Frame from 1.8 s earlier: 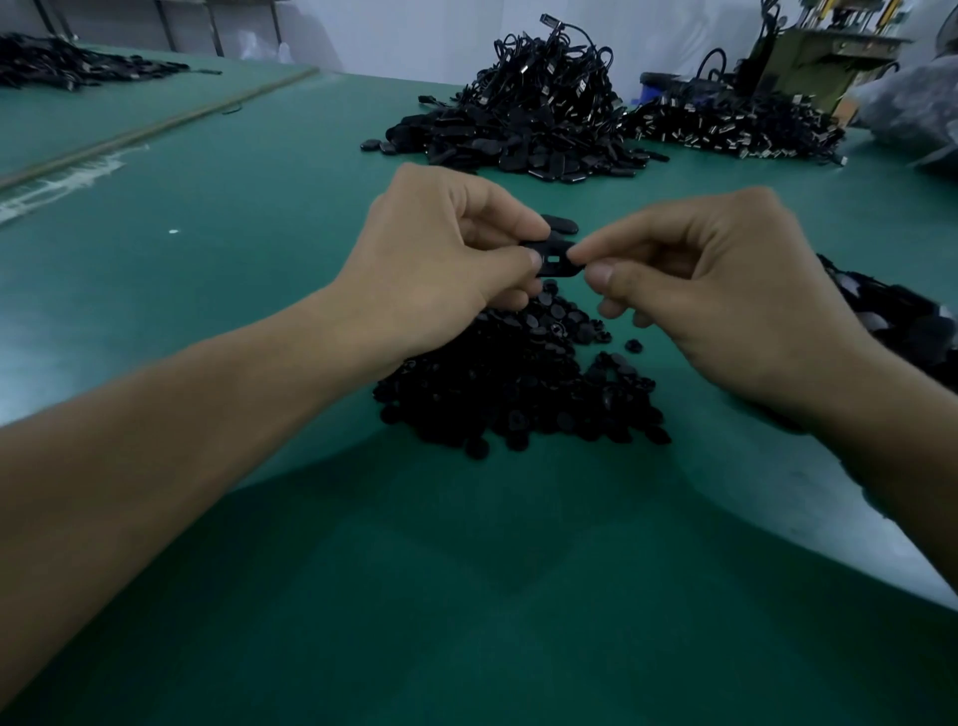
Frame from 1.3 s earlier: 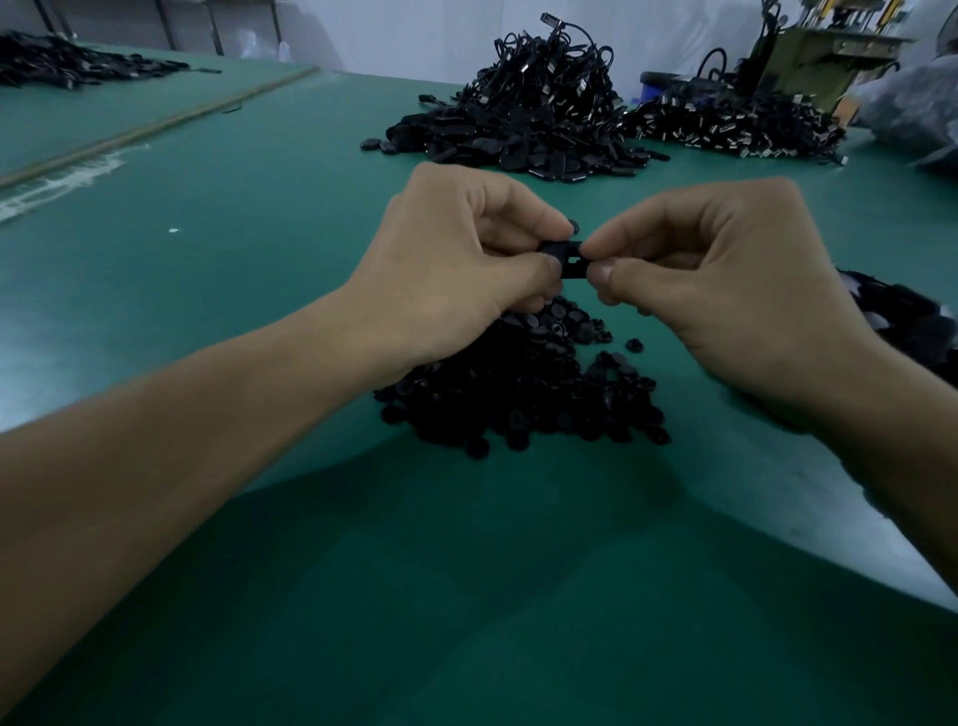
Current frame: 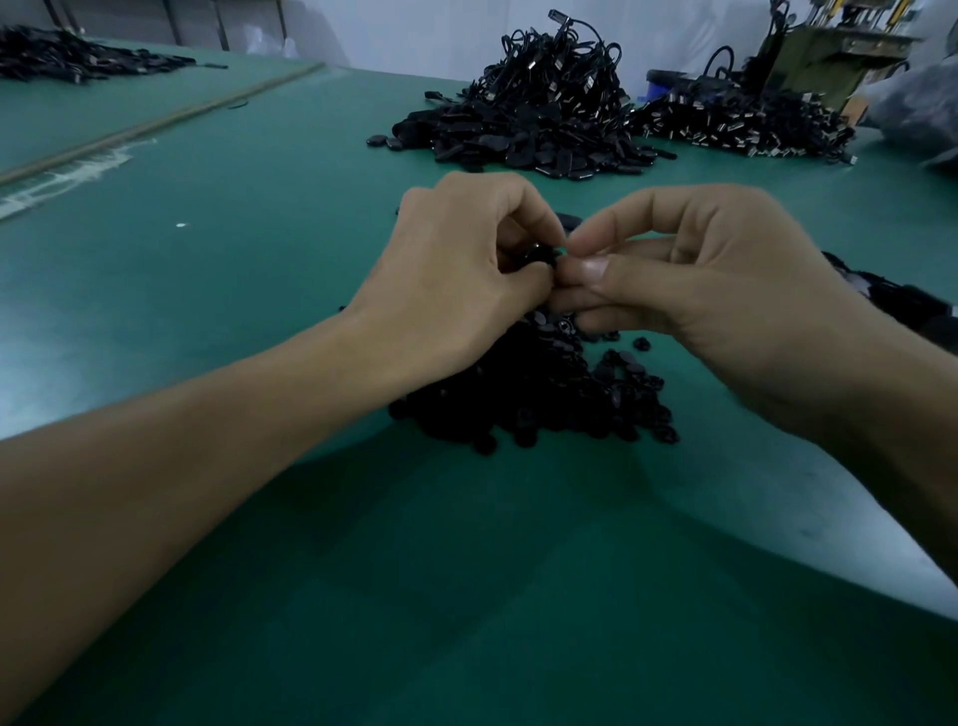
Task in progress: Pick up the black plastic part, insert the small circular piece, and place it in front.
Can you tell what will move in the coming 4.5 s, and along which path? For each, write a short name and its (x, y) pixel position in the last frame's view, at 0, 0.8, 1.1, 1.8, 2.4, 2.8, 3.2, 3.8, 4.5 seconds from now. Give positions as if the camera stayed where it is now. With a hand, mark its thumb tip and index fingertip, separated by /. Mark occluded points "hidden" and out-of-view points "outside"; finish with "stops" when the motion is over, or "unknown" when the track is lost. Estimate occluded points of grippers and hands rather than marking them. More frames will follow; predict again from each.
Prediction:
black oblong plastic part: (536, 256) (567, 259) (571, 258) (572, 257) (465, 219) (469, 215) hidden hidden hidden
black oblong plastic part: hidden hidden hidden hidden (704, 318) (704, 318) (667, 305) (598, 251) (587, 292)
left hand: (542, 270)/(559, 246) (569, 282)/(574, 247) (568, 275)/(575, 243) (560, 264)/(568, 245) (447, 221)/(447, 210) (449, 210)/(451, 186) (508, 226)/(527, 215) (583, 278)/(583, 255) (598, 249)/(591, 249)
right hand: (573, 271)/(572, 258) (586, 266)/(590, 268) (586, 268)/(596, 269) (599, 258)/(594, 256) (700, 382)/(719, 350) (712, 342)/(736, 354) (659, 263)/(624, 260) (621, 246)/(620, 230) (599, 255)/(606, 216)

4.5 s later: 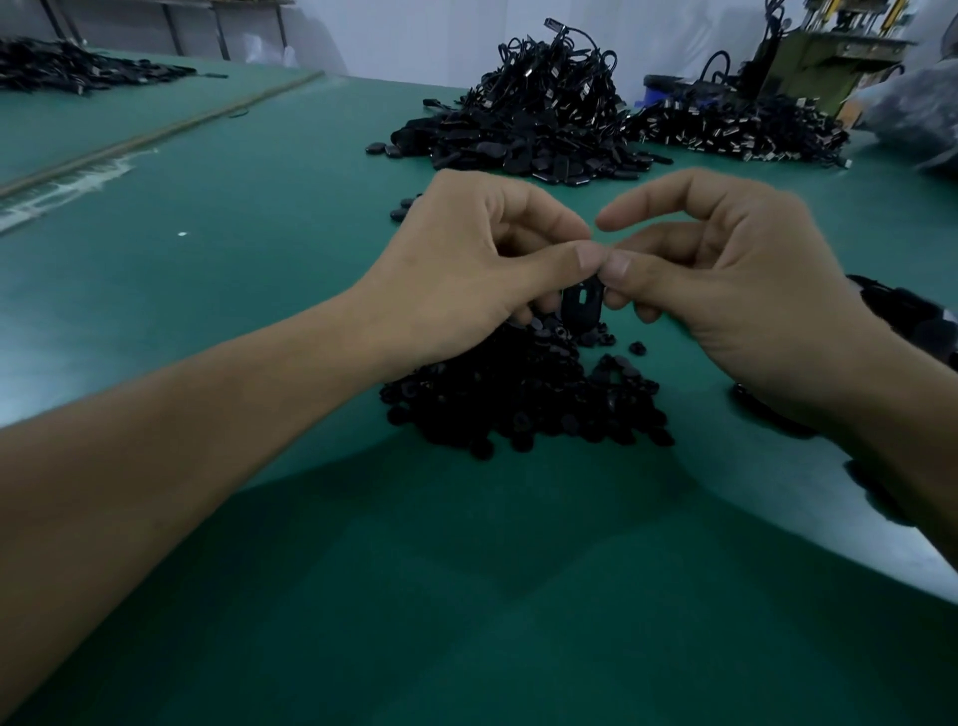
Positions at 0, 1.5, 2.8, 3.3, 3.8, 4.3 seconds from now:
black oblong plastic part: (582, 298) (550, 254) (584, 255) (548, 278) (568, 249) (572, 258)
left hand: (593, 256)/(586, 256) (533, 259)/(540, 245) (581, 287)/(593, 256) (555, 289)/(565, 272) (565, 266)/(562, 230) (570, 276)/(569, 244)
right hand: (593, 262)/(599, 223) (587, 285)/(592, 302) (586, 263)/(618, 240) (577, 287)/(590, 276) (579, 266)/(583, 247) (581, 266)/(594, 261)

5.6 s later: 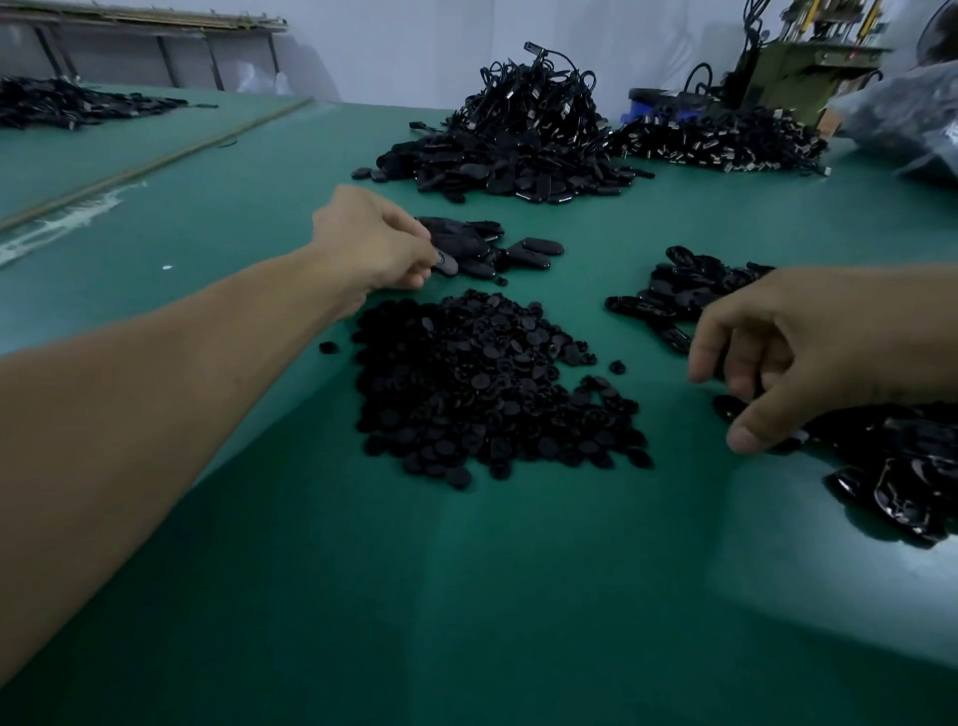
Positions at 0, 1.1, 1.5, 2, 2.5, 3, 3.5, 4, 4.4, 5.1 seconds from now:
black oblong plastic part: (737, 412) (645, 360) (645, 370) (651, 365) (612, 325) (568, 291) (539, 304) (535, 296) (538, 288) (561, 287)
small black circular piece: (617, 367) (617, 367) (617, 367) (617, 367) (617, 367) (617, 367) (617, 367) (597, 362) (593, 356) hidden
left hand: (433, 258)/(426, 251) (525, 262)/(527, 254) (520, 283)/(524, 277) (512, 286)/(514, 280) (563, 313)/(546, 280) (553, 304)/(556, 286) (564, 286)/(565, 278) (545, 267)/(533, 262) (530, 275)/(516, 259) (541, 284)/(534, 273)
right hand: (736, 470)/(659, 370) (612, 371)/(624, 341) (608, 363)/(622, 341) (614, 355)/(628, 322) (609, 294)/(604, 274) (591, 292)/(591, 277) (584, 289)/(575, 256) (594, 362)/(601, 369) (592, 349)/(599, 362) (577, 278)/(592, 258)

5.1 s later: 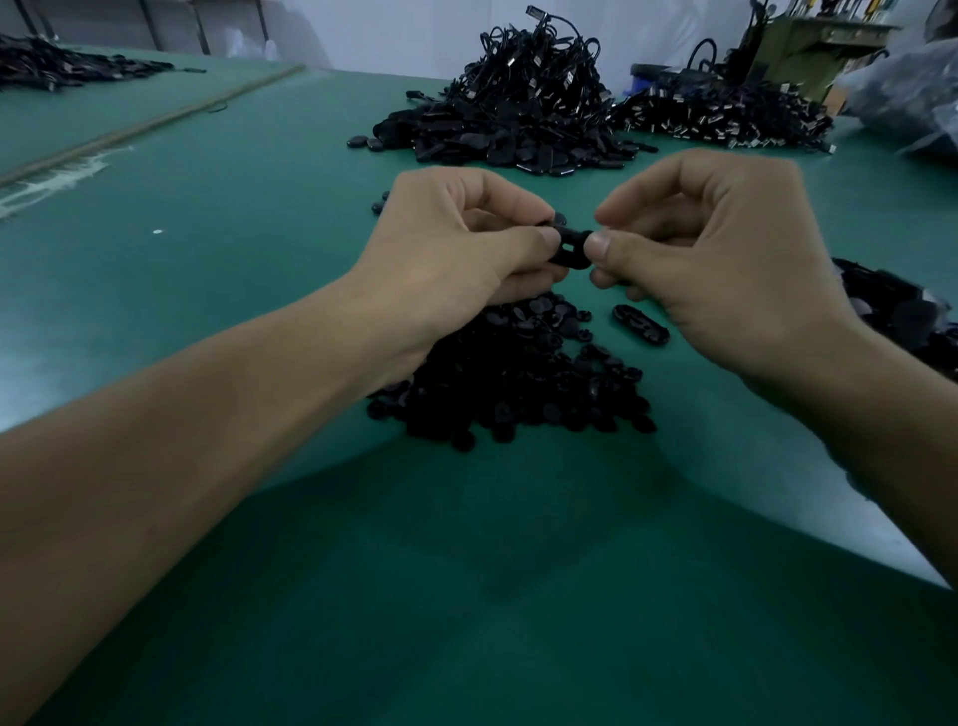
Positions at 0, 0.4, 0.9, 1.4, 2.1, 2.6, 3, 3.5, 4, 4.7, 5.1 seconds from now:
black oblong plastic part: (569, 247) (574, 242) (567, 236) (547, 253) (532, 251) (555, 256) (558, 257) (554, 256) (434, 206) hidden hidden
black oblong plastic part: (641, 325) (641, 325) (641, 325) (641, 325) (641, 325) (641, 325) (641, 325) (641, 325) (627, 312) (619, 289) (574, 273)
left hand: (548, 247)/(541, 236) (560, 249)/(556, 232) (558, 247)/(571, 207) (558, 261)/(582, 224) (542, 263)/(555, 233) (554, 277)/(554, 243) (554, 277)/(555, 245) (561, 274)/(566, 252) (424, 212)/(419, 186) (498, 204)/(508, 194) (555, 266)/(564, 252)
right hand: (584, 241)/(601, 218) (582, 242)/(635, 224) (579, 252)/(642, 238) (583, 263)/(611, 265) (555, 267)/(581, 249) (561, 278)/(571, 260) (571, 272)/(579, 267) (572, 268)/(575, 266) (612, 321)/(620, 305) (626, 287)/(605, 270) (589, 285)/(583, 251)

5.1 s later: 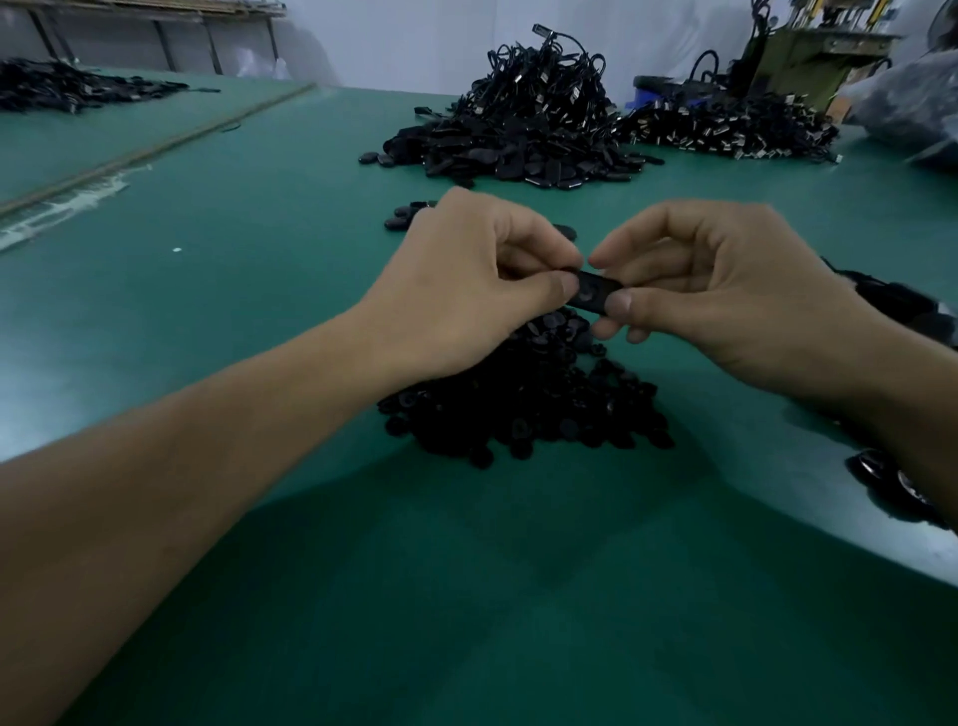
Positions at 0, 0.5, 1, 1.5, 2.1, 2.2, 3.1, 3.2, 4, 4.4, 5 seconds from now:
black oblong plastic part: (590, 292) (584, 279) (565, 245) (540, 232) (549, 263) (558, 255) (572, 257) (576, 256) (541, 261) (541, 261) (560, 259)
left hand: (569, 283)/(578, 269) (555, 295)/(569, 266) (575, 263)/(584, 229) (551, 237)/(535, 211) (550, 236)/(537, 236) (548, 238)/(532, 237) (567, 276)/(574, 240) (569, 282)/(575, 242) (559, 267)/(565, 240) (552, 267)/(561, 241) (557, 267)/(569, 241)
right hand: (603, 302)/(597, 269) (610, 283)/(622, 256) (601, 276)/(615, 230) (567, 344)/(580, 347) (576, 290)/(577, 288) (578, 270)/(579, 264) (583, 259)/(592, 247) (586, 254)/(605, 240) (573, 277)/(604, 259) (587, 275)/(607, 255) (570, 285)/(577, 259)

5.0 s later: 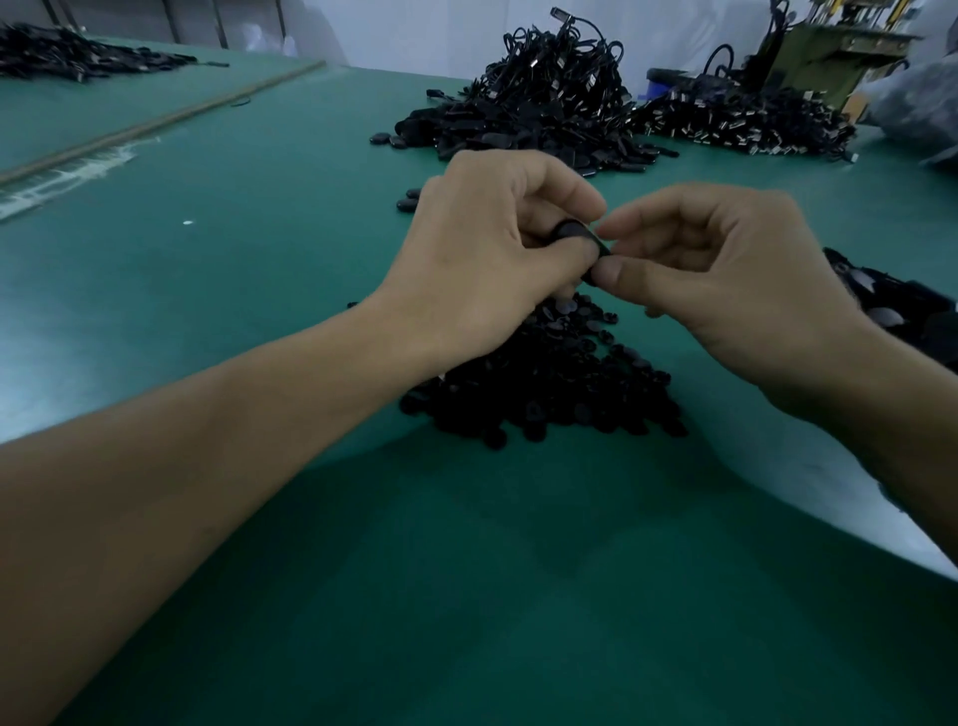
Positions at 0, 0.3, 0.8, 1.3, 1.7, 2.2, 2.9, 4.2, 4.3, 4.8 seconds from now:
black oblong plastic part: (581, 241) (589, 242) (593, 241) (593, 238) (601, 236) (493, 204) hidden hidden hidden hidden
black oblong plastic part: hidden hidden hidden hidden hidden hidden hidden (707, 279) (707, 262) (594, 246)
left hand: (575, 251)/(589, 224) (582, 245)/(583, 223) (583, 242)/(586, 227) (584, 248)/(588, 225) (596, 230)/(587, 221) (481, 208)/(484, 181) (462, 214)/(485, 163) (525, 241)/(539, 236) (521, 240)/(536, 232) (586, 246)/(587, 230)
right hand: (588, 269)/(597, 242) (597, 263)/(598, 249) (594, 256)/(610, 253) (597, 253)/(606, 246) (612, 243)/(609, 232) (574, 284)/(560, 270) (731, 290)/(720, 280) (721, 288)/(692, 269) (725, 262)/(696, 247) (583, 274)/(617, 221)

